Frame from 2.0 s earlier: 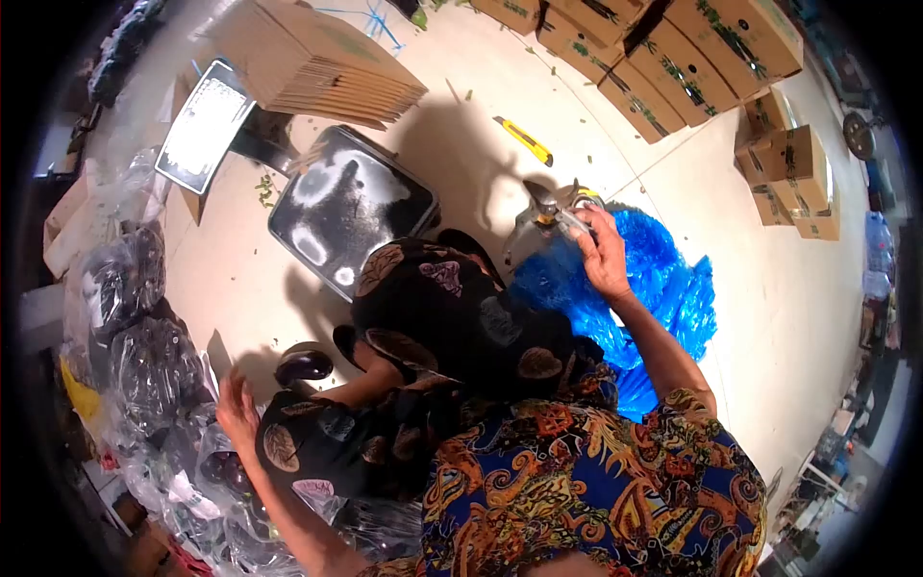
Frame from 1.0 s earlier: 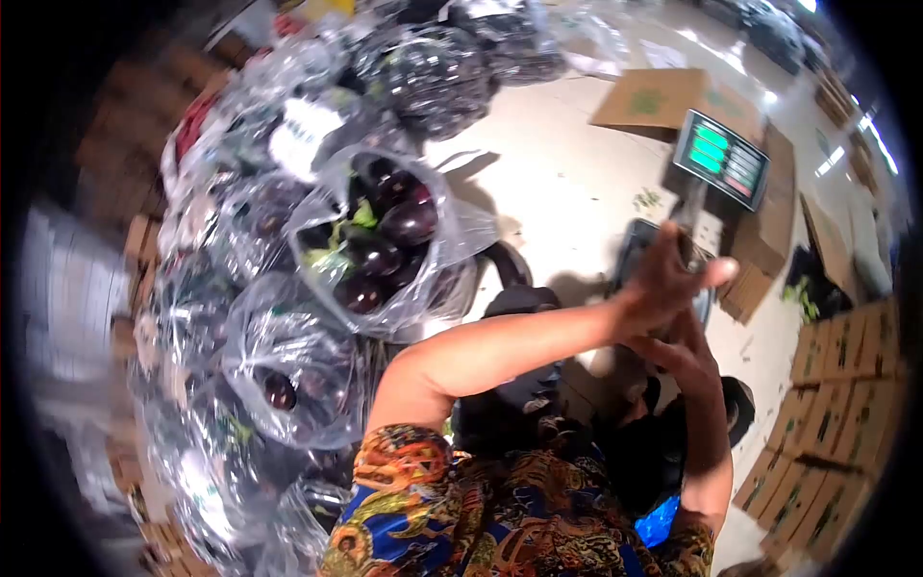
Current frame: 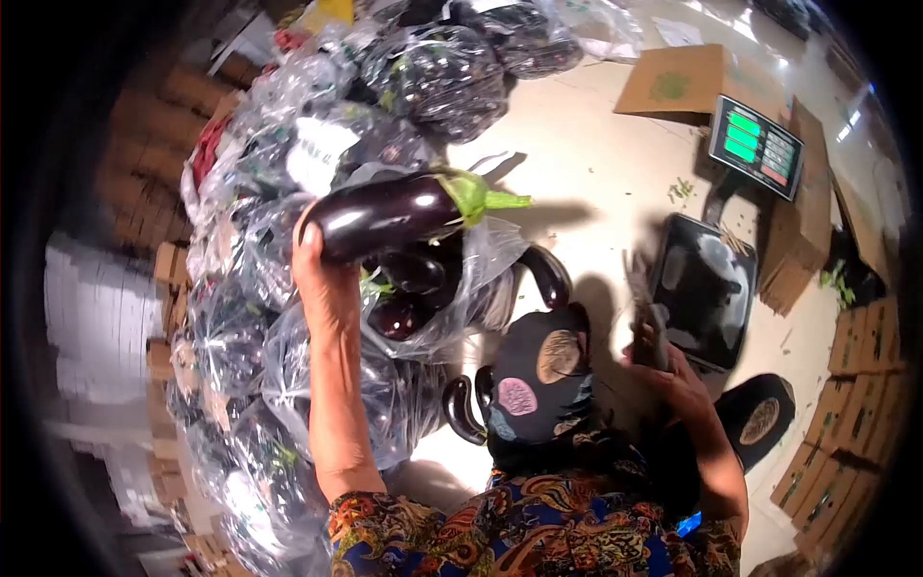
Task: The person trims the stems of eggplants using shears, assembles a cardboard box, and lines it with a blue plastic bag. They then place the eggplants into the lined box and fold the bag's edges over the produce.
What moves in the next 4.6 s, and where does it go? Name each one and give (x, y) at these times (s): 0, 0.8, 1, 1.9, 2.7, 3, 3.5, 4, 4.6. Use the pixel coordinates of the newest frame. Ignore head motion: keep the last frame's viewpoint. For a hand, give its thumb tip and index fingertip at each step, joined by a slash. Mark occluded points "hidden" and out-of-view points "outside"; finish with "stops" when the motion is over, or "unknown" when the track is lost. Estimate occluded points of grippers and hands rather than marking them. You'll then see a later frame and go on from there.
metal shears: (646, 314) (626, 307) (625, 308) (649, 303) (635, 311) (633, 313) (628, 304) (632, 312) (642, 308)
purple eggplant: (397, 213) (510, 250) (518, 251) (546, 299) (511, 352) hidden hidden hidden hidden
purple eggplant: (411, 271) (411, 271) (411, 271) (411, 271) (411, 271) (425, 245) (450, 307) (496, 337) (496, 388)
left hand: (309, 226)/(322, 201) (438, 249)/(456, 236) (447, 250)/(460, 239) (484, 302)/(485, 294) (462, 271)/(422, 246) (391, 220)/(372, 239) (428, 265)/(448, 240) (486, 321)/(510, 267) (514, 382)/(512, 352)
right hand: (636, 370)/(631, 334) (625, 361)/(660, 295) (625, 364)/(657, 298) (633, 337)/(644, 325) (623, 340)/(628, 329) (618, 343)/(624, 328) (620, 347)/(623, 319) (634, 358)/(641, 308) (632, 345)/(640, 318)

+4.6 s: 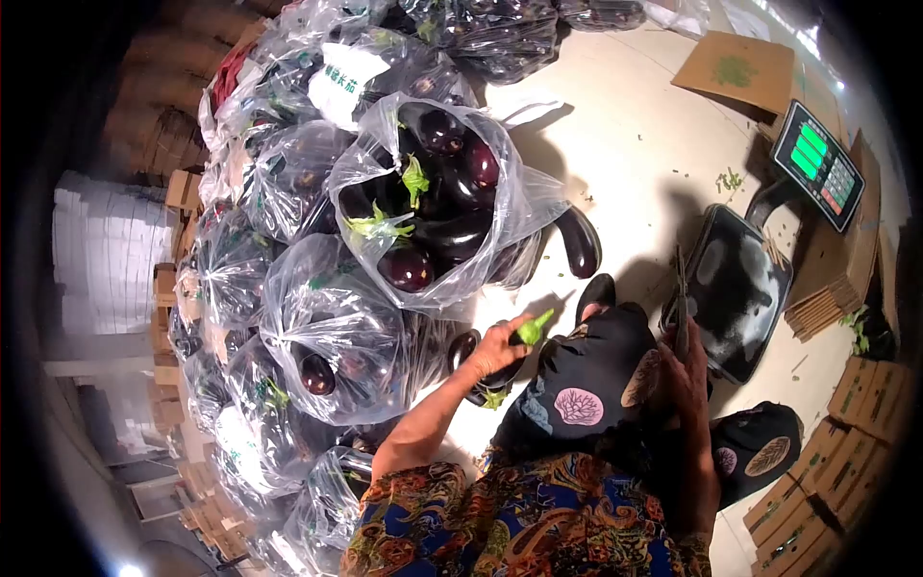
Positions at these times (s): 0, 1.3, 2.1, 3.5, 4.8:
purple eggplant: (438, 131) (513, 285) (527, 348) stops
purple eggplant: (407, 268) (407, 268) (401, 267) (529, 242) (485, 341)
left hand: (528, 352)/(530, 319) (473, 301)/(548, 263) (429, 295)/(437, 252) (446, 259)/(479, 224) (436, 347)/(461, 341)
right hand: (664, 344)/(675, 314) (661, 347)/(671, 320) (661, 343)/(671, 325) (673, 360)/(692, 292) (654, 346)/(658, 324)

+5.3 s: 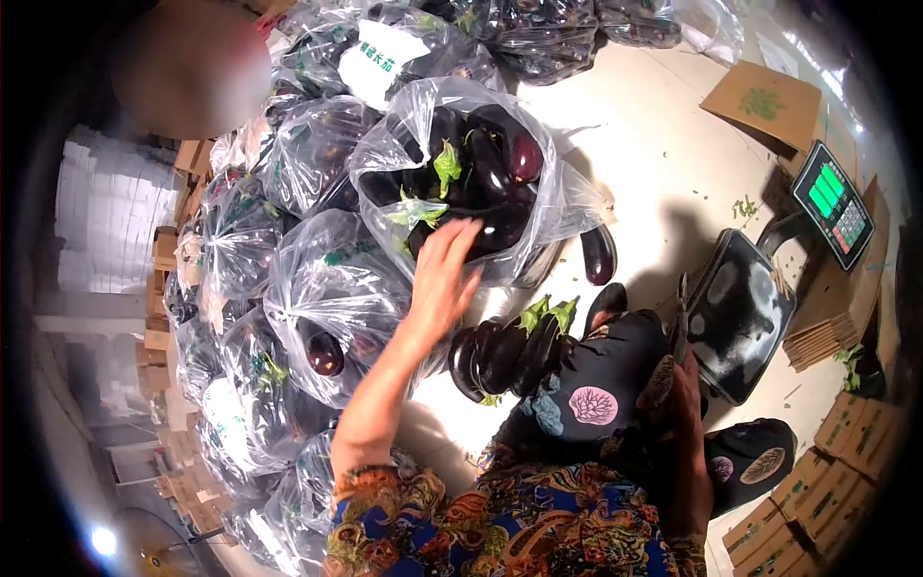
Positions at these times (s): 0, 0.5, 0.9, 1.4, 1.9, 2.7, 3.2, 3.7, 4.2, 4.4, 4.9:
curved purple eggplant: (490, 231) (443, 168) (444, 190) (525, 228) (502, 358) stops
scarred purple eggplant: hidden hidden hidden hidden hidden (434, 190) (443, 173) (435, 147) (500, 225) (516, 236) (571, 284)
left hand: (476, 270)/(477, 224) (449, 219)/(432, 162) (374, 207)/(420, 138) (468, 225)/(498, 196) (511, 352)/(507, 322) (424, 173)/(447, 138) (442, 163)/(479, 138) (411, 135)/(400, 107) (456, 127)/(495, 131) (487, 124)/(528, 148) (619, 264)/(629, 208)
right hand: (668, 357)/(669, 339) (671, 362)/(673, 342) (680, 375)/(684, 323) (685, 383)/(697, 326) (669, 365)/(682, 324) (664, 364)/(674, 325) (655, 363)/(668, 324) (662, 357)/(669, 324) (668, 362)/(667, 341) (670, 367)/(673, 342) (681, 366)/(700, 310)

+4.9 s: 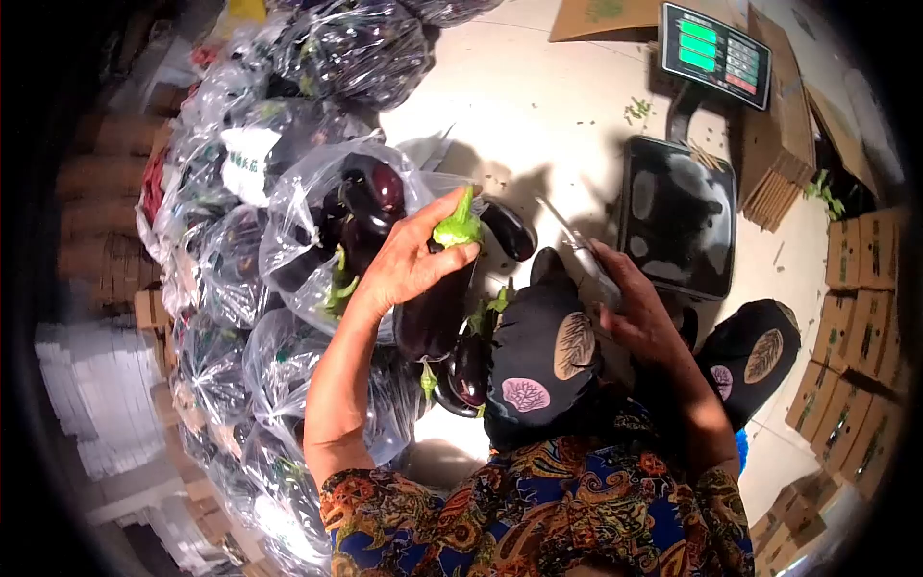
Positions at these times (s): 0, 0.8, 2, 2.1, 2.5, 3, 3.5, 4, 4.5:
metal shears: (581, 251) (589, 253) (599, 258) (604, 257) (571, 258) (588, 253) (599, 250) (599, 260) (592, 256)
scarred purple eggplant: (436, 296) (463, 306) (451, 438) stops
purple eggplant: hidden hidden (342, 284) (344, 284) (351, 286) (517, 263) (439, 382) (466, 446) (480, 439)
left hand: (472, 253)/(465, 193) (524, 274)/(525, 214) (352, 299)/(348, 274) (342, 290)/(343, 282) (365, 246)/(369, 249) (540, 221)/(529, 233) (464, 339)/(459, 339) (478, 398)/(480, 394) (474, 410)/(473, 401)
right hand: (597, 313)/(596, 245) (601, 301)/(596, 264) (609, 311)/(606, 271) (609, 307)/(614, 272) (586, 311)/(574, 257) (607, 321)/(586, 248) (602, 304)/(597, 277) (606, 306)/(614, 269) (617, 305)/(619, 277)

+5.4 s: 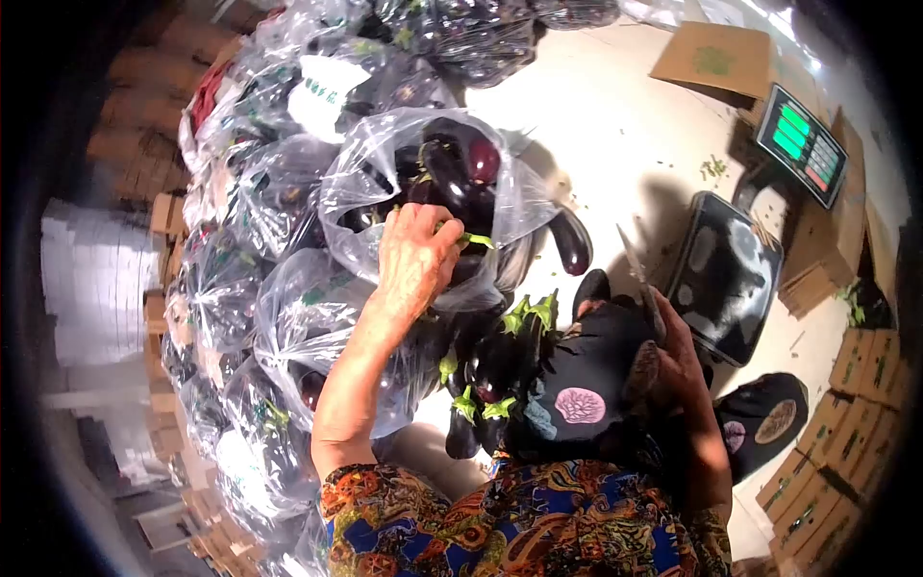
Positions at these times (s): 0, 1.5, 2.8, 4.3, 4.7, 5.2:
metal shears: (642, 286) (697, 296) (669, 294) (666, 283) (667, 279) (675, 280)
purple eggplant: (436, 257) (490, 364) hidden (425, 426) stops
long curved purple eggplant: (451, 176) hidden (450, 176) (400, 222) (484, 265) (565, 269)
left hand: (454, 244)/(458, 228) (501, 334)/(506, 317) (507, 174)/(490, 132) (346, 212)/(403, 189) (459, 295)/(499, 256) (552, 290)/(578, 259)
right hand: (642, 342)/(644, 288) (673, 319)/(675, 307) (654, 331)/(662, 307) (649, 327)/(649, 314) (656, 329)/(672, 278) (668, 325)/(692, 266)

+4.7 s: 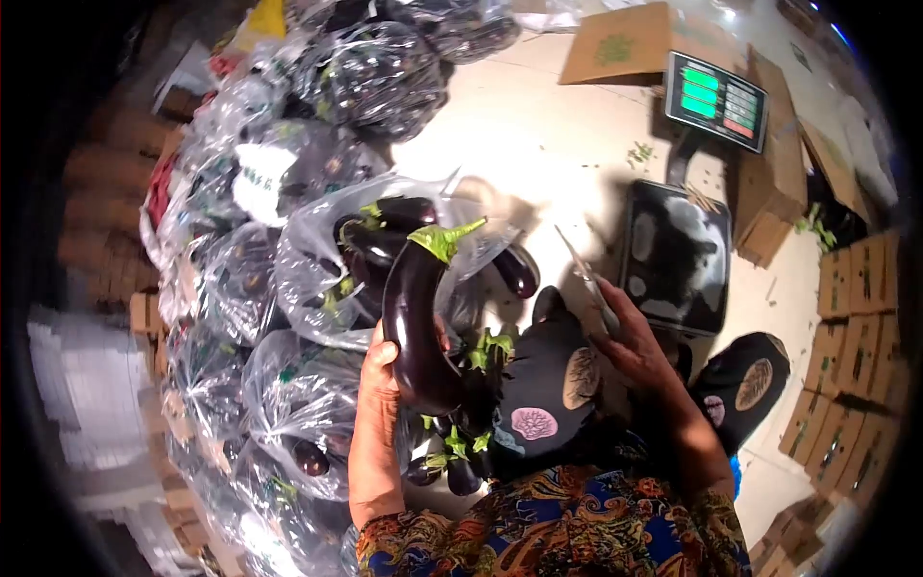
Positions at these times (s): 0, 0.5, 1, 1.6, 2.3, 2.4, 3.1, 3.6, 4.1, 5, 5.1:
metal shears: (591, 283) (595, 282) (615, 297) (585, 285) (585, 290) (585, 289) (584, 295) (608, 299) (581, 291) (589, 283) (588, 282)
long curved purple eggplant: (414, 317) (483, 303) (466, 359) (428, 445) (489, 478) (484, 483) (482, 462) (482, 462) hidden hidden hidden
purple eggplant: (372, 248) (372, 248) (372, 248) (372, 248) (372, 248) (372, 248) (372, 248) (379, 247) (451, 327) (505, 289) (507, 289)
left hand: (393, 349)/(428, 305) (467, 327)/(497, 290) (470, 389)/(461, 333) (441, 481)/(424, 435) (497, 485)/(491, 470) (489, 484)/(482, 474) (443, 427)/(442, 416) (380, 236)/(357, 233) (432, 314)/(430, 235) (503, 297)/(493, 224) (510, 297)/(496, 222)
right hand: (591, 332)/(597, 280) (603, 325)/(607, 264) (601, 327)/(605, 298) (602, 320)/(591, 311) (617, 333)/(616, 315) (614, 332)/(613, 315) (599, 344)/(602, 316) (605, 337)/(613, 307) (600, 344)/(585, 283) (602, 337)/(588, 272) (593, 334)/(587, 278)

